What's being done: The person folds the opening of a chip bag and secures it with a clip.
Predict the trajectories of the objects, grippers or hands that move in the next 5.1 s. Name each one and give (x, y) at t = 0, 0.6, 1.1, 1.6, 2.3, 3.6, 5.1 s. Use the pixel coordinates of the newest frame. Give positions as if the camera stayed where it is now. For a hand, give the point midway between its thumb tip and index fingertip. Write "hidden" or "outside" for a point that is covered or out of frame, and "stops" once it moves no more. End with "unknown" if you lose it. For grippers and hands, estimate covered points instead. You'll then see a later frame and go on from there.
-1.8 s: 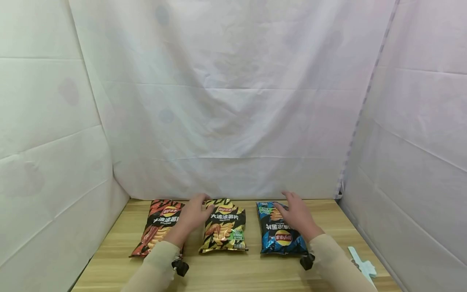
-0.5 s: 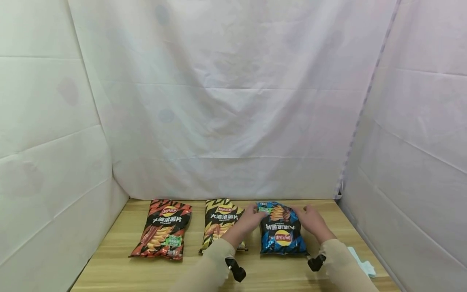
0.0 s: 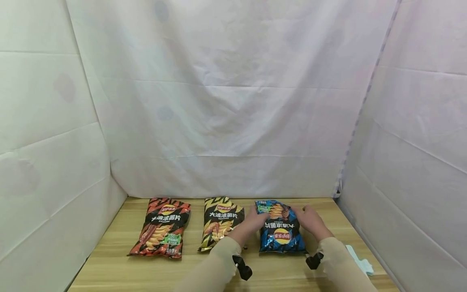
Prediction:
left hand: (262, 211) (262, 212) (263, 212) (264, 212) (263, 211) (267, 210) (271, 206)
right hand: (302, 209) (299, 212) (295, 217) (294, 217) (295, 214) (293, 209) (293, 205)

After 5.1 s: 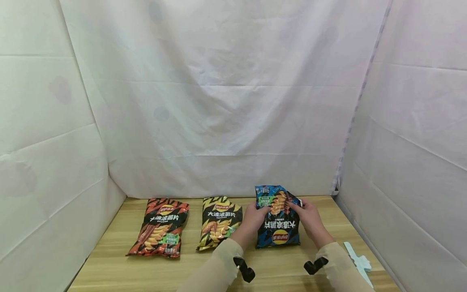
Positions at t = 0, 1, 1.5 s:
blue chip bag: (277, 217) (276, 211) (274, 208)
left hand: (268, 204) (266, 199) (265, 195)

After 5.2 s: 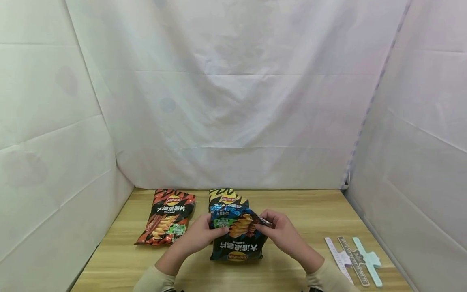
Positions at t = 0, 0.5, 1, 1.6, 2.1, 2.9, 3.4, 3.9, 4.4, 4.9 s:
left hand: (230, 226) (230, 229) (229, 230) (229, 220) (231, 219) (243, 223) stops

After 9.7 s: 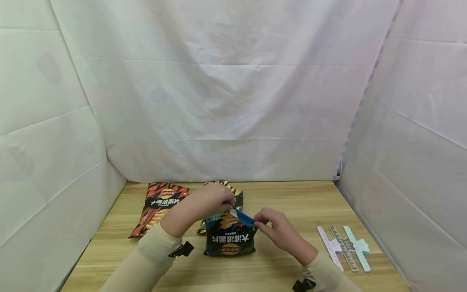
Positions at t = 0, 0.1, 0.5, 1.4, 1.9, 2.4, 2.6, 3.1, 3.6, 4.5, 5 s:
lavender bag clip: (332, 247) (332, 247) (332, 247) (332, 247) (332, 247) (332, 247) (331, 249) (329, 248) (327, 247) (321, 246) (314, 236)
right hand: (255, 226) (254, 226) (254, 227) (311, 225) unknown

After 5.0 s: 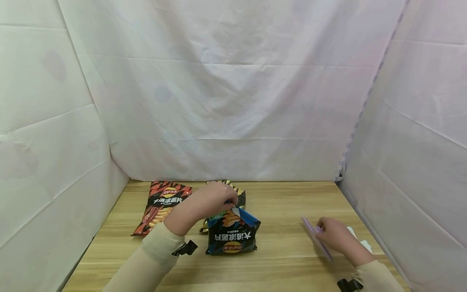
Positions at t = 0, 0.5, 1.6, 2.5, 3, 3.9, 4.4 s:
lavender bag clip: (317, 236) (296, 221) (268, 212) (257, 218) (255, 218) (256, 217) hidden
right hand: (320, 234) (297, 220) (272, 212) (262, 218) (259, 218) (257, 216) unknown

